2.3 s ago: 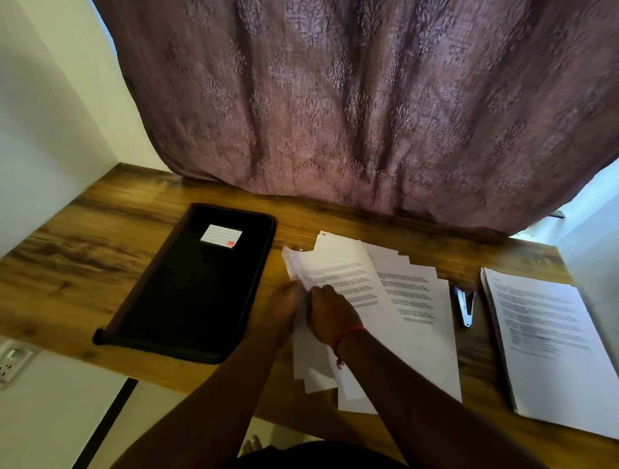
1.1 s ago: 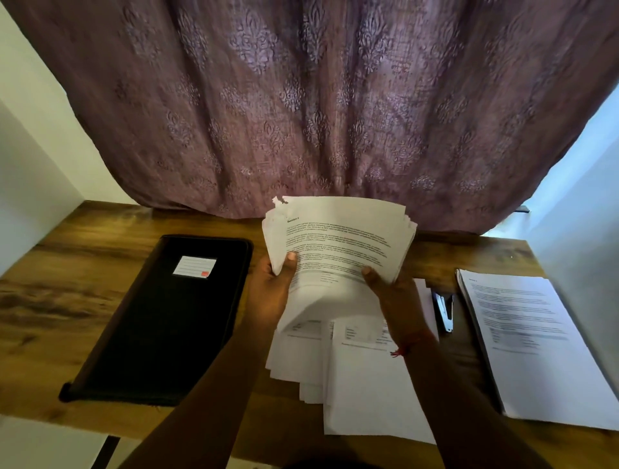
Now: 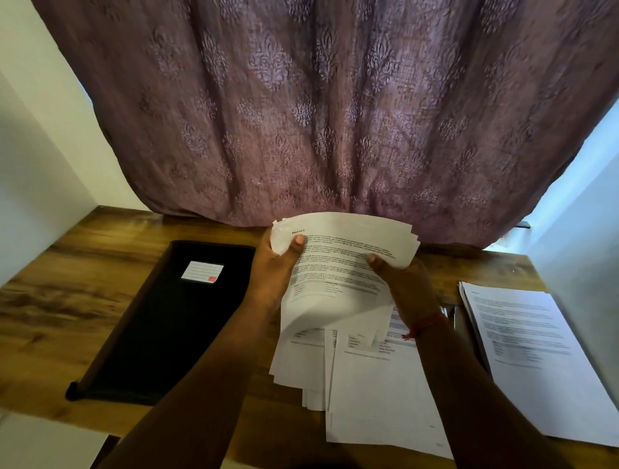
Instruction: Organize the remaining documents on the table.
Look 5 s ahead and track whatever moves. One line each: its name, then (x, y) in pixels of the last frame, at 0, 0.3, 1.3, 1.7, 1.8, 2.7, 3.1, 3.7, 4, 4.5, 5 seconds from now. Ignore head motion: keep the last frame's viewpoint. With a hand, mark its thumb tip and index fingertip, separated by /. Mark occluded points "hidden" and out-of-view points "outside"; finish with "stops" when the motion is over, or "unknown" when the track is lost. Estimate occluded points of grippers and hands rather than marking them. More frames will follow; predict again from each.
left hand: (307, 236)/(296, 225) (310, 238)/(311, 238) (299, 230)/(311, 232) (318, 244)/(318, 237) (317, 252)/(319, 241) (288, 220)/(294, 217) (296, 220)/(298, 206) (301, 219)/(303, 224) (295, 218)/(300, 214) (319, 242)/(318, 237) (314, 251)/(317, 245)
right hand: (370, 259)/(372, 247) (370, 262)/(376, 249) (374, 256)/(378, 246) (371, 263)/(378, 254) (370, 266)/(378, 258) (395, 234)/(390, 235) (397, 237)/(391, 234) (401, 230)/(396, 230) (401, 230)/(395, 229) (379, 248)/(383, 243) (371, 264)/(375, 258)

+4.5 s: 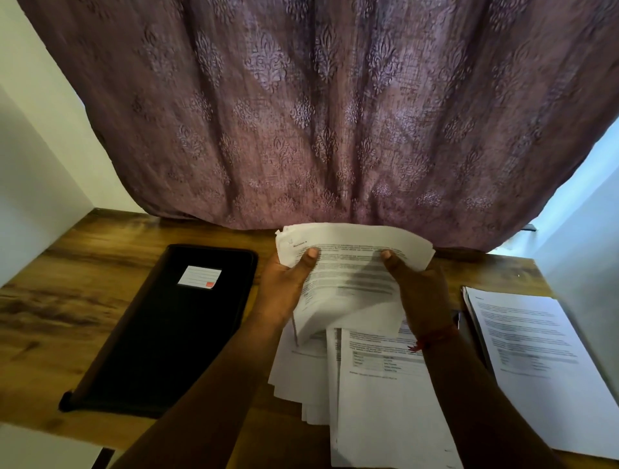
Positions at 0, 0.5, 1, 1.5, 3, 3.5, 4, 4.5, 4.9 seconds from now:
left hand: (319, 250)/(318, 244) (314, 259)/(317, 253) (312, 269)/(310, 261) (305, 229)/(305, 212) (287, 227)/(301, 231) (290, 240)/(299, 235) (295, 242)/(305, 243) (297, 254)/(307, 250) (298, 241)/(290, 222)
right hand: (381, 257)/(386, 250) (372, 272)/(377, 266) (370, 286)/(374, 280) (402, 240)/(398, 226) (413, 238)/(406, 234) (391, 253)/(388, 249) (377, 264)/(379, 259) (378, 274)/(380, 269) (390, 252)/(392, 242)

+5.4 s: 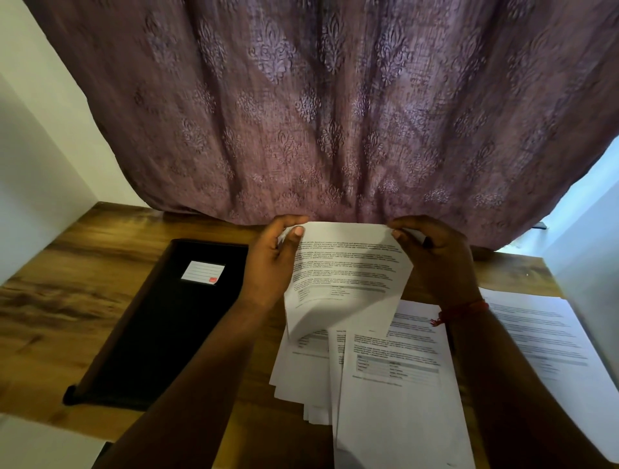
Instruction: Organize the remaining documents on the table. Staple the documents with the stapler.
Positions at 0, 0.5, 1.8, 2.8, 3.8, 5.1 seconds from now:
first bundle of printed sheets: (346, 277) (348, 278) (341, 277) (355, 305) (365, 334) (345, 337)
small metal stapler: (460, 333) (460, 333) (460, 333) (460, 333) (497, 305) (352, 262)
left hand: (301, 226)/(308, 221) (298, 230)/(302, 223) (307, 260)/(314, 252) (325, 282)/(329, 273) (334, 308)/(334, 294) (325, 302)/(329, 289)
right hand: (397, 232)/(392, 224) (401, 234)/(401, 227) (371, 275)/(379, 269) (376, 281)/(377, 275) (458, 291)/(463, 289) (358, 261)/(356, 243)

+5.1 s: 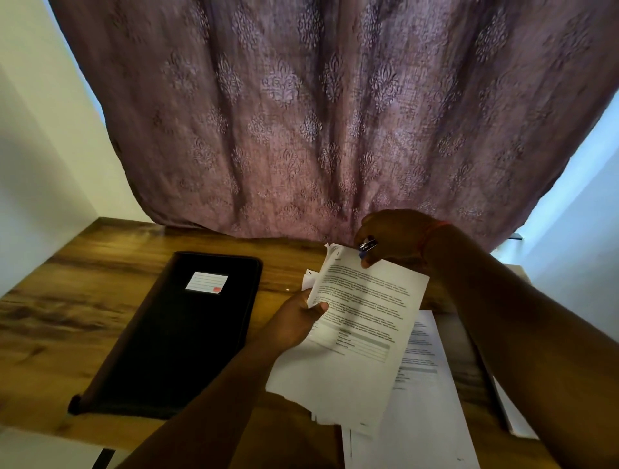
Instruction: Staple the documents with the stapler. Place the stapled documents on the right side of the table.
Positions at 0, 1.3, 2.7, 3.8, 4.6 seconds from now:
first bundle of printed sheets: (350, 334) (365, 340) (353, 342) (308, 330) (416, 331)
left hand: (331, 302)/(333, 291) (343, 303)/(344, 290) (337, 293)/(336, 279) (283, 299)/(287, 290) (392, 306)/(398, 295)
right hand: (360, 264)/(357, 248) (363, 273)/(351, 257) (358, 254)/(351, 247) (353, 329)/(360, 328) (458, 313)/(454, 305)

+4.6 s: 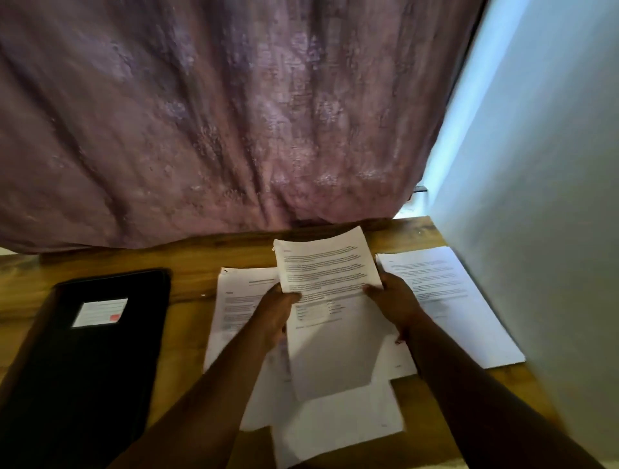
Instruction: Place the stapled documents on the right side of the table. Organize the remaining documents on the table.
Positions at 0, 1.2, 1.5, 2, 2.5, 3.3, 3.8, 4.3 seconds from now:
first bundle of printed sheets: (332, 309) (439, 312) (441, 305) stops
small metal stapler: hidden (299, 320) (315, 315) (344, 306) (369, 313) stops
second bundle of printed sheets: (340, 406) (340, 406) (340, 406) (340, 406) (311, 367) (321, 362) (323, 361) (320, 356)
left hand: (302, 292)/(306, 280) (375, 287)/(371, 292) (301, 302)/(300, 302) (277, 363)/(277, 345) (266, 365)/(266, 345) (260, 347)/(263, 338) (254, 345)/(248, 333) (257, 332)/(263, 346)
right hand: (365, 283)/(362, 275) (426, 284)/(426, 265) (314, 313)/(317, 291) (352, 316)/(352, 301) (318, 326)/(320, 311) (278, 339)/(284, 306) (275, 347)/(276, 319) (274, 334)/(275, 336)

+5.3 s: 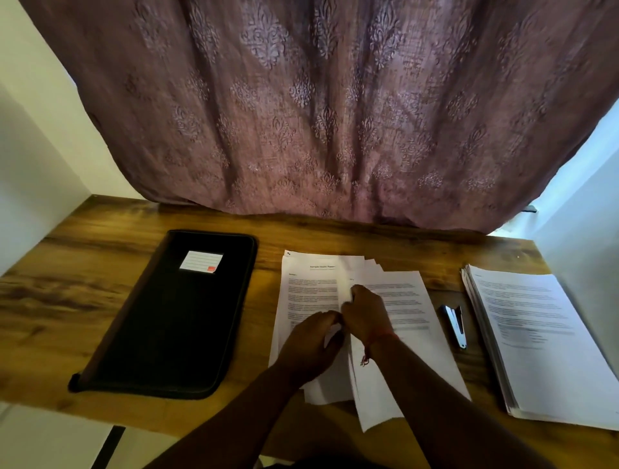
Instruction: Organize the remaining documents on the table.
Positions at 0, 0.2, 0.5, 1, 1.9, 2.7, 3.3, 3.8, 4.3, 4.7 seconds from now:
second bundle of printed sheets: (403, 340) (412, 342) (410, 344) (410, 342) (414, 342) (357, 278) (355, 252) (373, 237) (403, 305) (407, 309)
left hand: (343, 327)/(341, 315) (309, 313)/(299, 295) (296, 308)/(287, 296) (324, 313)/(328, 307) (318, 305)/(311, 286) (287, 211)/(303, 199) (318, 244)/(329, 230) (347, 274)/(349, 256) (323, 309)/(324, 304) (330, 315)/(334, 311)
right hand: (344, 302)/(345, 297) (350, 302)/(356, 282) (342, 314)/(338, 296) (332, 298)/(335, 312) (342, 304)/(345, 313) (358, 258)/(348, 251) (330, 208)/(332, 202) (379, 228)/(381, 195) (342, 302)/(340, 259) (353, 306)/(355, 292)

